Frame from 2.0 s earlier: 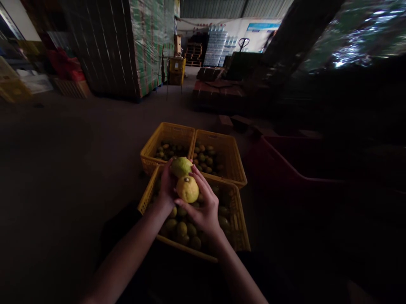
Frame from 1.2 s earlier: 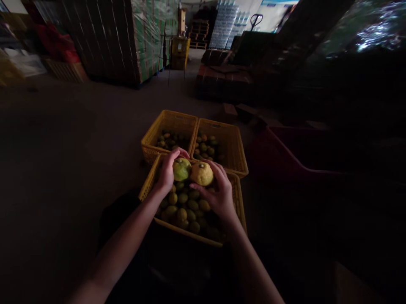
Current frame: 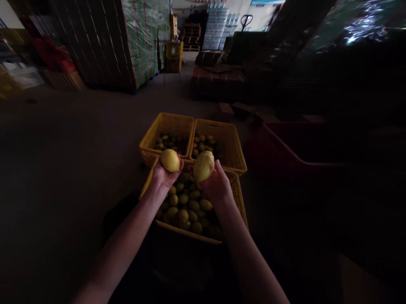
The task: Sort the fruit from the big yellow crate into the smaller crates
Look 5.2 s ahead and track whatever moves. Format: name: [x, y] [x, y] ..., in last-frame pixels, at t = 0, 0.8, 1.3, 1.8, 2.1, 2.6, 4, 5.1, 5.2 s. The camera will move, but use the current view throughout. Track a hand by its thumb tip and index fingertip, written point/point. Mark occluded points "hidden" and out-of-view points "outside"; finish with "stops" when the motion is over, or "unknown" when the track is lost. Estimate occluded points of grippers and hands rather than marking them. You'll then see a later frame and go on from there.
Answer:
yellow-green lemon: [169, 160] [182, 170] [183, 174] [181, 166] [186, 171] [183, 183] [192, 163] [182, 165] [181, 164]
large yellow lemon: [204, 166] [213, 175] [211, 179] [209, 172] [208, 165] hidden [181, 175] [211, 175] [218, 181]
left hand: [164, 155]/[169, 150] [180, 150]/[185, 158] [181, 151]/[187, 159] [176, 151]/[182, 154] [182, 157]/[190, 155] unknown
right hand: [215, 157]/[203, 161] [226, 159]/[208, 164] [223, 161]/[207, 167] [215, 162]/[204, 161] [208, 162]/[207, 154] [173, 187]/[188, 167] [176, 189]/[182, 162] [217, 169]/[205, 166] [225, 165]/[206, 173]

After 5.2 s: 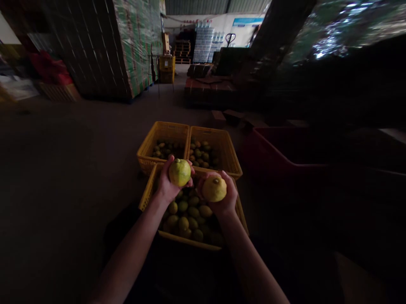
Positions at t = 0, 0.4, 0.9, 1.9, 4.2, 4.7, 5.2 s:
yellow-green lemon: [180, 172] [165, 168] [177, 173] [177, 176] [170, 180] [201, 168] hidden
large yellow lemon: [214, 187] [204, 177] [202, 176] [205, 182] hidden hidden hidden
left hand: [172, 151]/[188, 164] [159, 156]/[169, 155] [170, 166]/[180, 161] [172, 166]/[177, 159] [163, 173]/[165, 170] [195, 159]/[197, 159] [180, 217]/[178, 217]
right hand: [220, 172]/[203, 180] [215, 168]/[197, 171] [213, 170]/[198, 164] [213, 170]/[211, 164] [174, 221]/[175, 219] [175, 239]/[175, 234] [180, 231]/[179, 229]

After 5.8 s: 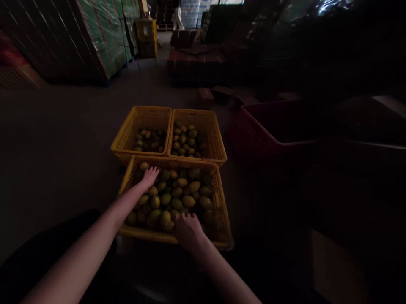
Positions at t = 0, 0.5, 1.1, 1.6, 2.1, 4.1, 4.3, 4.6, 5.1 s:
large glossy green lemon: hidden hidden hidden [168, 179] [215, 194] [185, 200] [177, 192] [176, 190] [163, 196]
bumpy light green lemon: hidden hidden hidden hidden hidden [137, 177] [145, 177] [146, 183] [148, 187]
left hand: [153, 177]/[160, 172] [154, 171]/[159, 171] [158, 172]/[164, 173] [169, 185]/[170, 172] [155, 186]/[154, 182] [134, 159]/[142, 161] [143, 161]/[149, 165] [143, 164]/[152, 171] [151, 172]/[148, 176]
right hand: [177, 228]/[178, 221] [187, 222]/[185, 216] [185, 232]/[183, 224] [177, 220]/[180, 197] [216, 189]/[213, 190] [192, 175]/[182, 182] [183, 170]/[174, 177] [181, 170]/[173, 174] [173, 177]/[162, 182]

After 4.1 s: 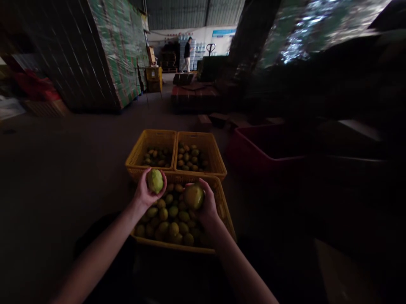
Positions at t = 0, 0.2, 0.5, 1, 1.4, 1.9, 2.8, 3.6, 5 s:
large glossy green lemon: [193, 198] [187, 191] [186, 189] [178, 192] [178, 192] [178, 192] hidden [182, 179] [179, 185]
bumpy light green lemon: [155, 181] [162, 181] [165, 183] [166, 185] [167, 185] [167, 185] [159, 178] [162, 173] [165, 185]
left hand: [153, 167]/[159, 168] [160, 168]/[165, 170] [163, 168]/[169, 174] [168, 175]/[167, 176] [166, 174]/[172, 178] [163, 168]/[171, 176] [153, 163]/[160, 166] [156, 168]/[166, 166] [163, 169]/[168, 171]
right hand: [198, 178]/[191, 183] [191, 175]/[185, 179] [190, 174]/[184, 178] [185, 177]/[176, 181] stops

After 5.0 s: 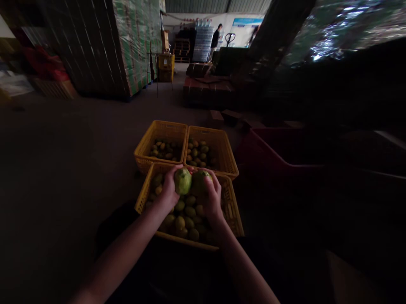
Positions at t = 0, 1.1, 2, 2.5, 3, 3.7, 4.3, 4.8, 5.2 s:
large glossy green lemon: [200, 183] [204, 190] [204, 181] [204, 175] [183, 170] [176, 175] [175, 173] [178, 180] [176, 174]
bumpy light green lemon: [183, 181] [184, 185] [181, 173] [191, 181] [183, 188] [198, 174] [203, 178] [207, 190] [207, 181]
left hand: [182, 164]/[188, 167] [183, 166]/[190, 172] [178, 159]/[185, 157] [189, 165]/[195, 163] [180, 161]/[183, 163] [168, 165]/[172, 169] [168, 164]/[174, 161] [176, 160]/[182, 166] [172, 159]/[177, 161]
right hand: [205, 175]/[200, 171] [212, 173]/[201, 179] [212, 167]/[201, 168] [213, 170]/[207, 163] [170, 193]/[181, 178] [191, 177]/[200, 172] [209, 173]/[206, 174] [213, 174]/[207, 179] [218, 170]/[207, 173]

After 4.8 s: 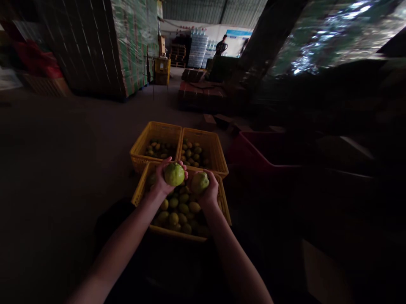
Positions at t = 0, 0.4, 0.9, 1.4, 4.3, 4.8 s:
large glossy green lemon: [174, 174] [171, 169] [181, 181] [194, 176] [202, 141] hidden
bumpy light green lemon: [199, 183] [199, 176] [183, 166] [176, 168] hidden hidden
left hand: [172, 156]/[178, 162] [168, 156]/[173, 158] [178, 163]/[182, 164] [166, 149]/[178, 158] [144, 209]/[145, 207] unknown
right hand: [205, 169]/[199, 174] [209, 166]/[200, 169] [170, 184]/[178, 169] [183, 177]/[194, 164] [228, 156]/[228, 152] [229, 188]/[229, 180]

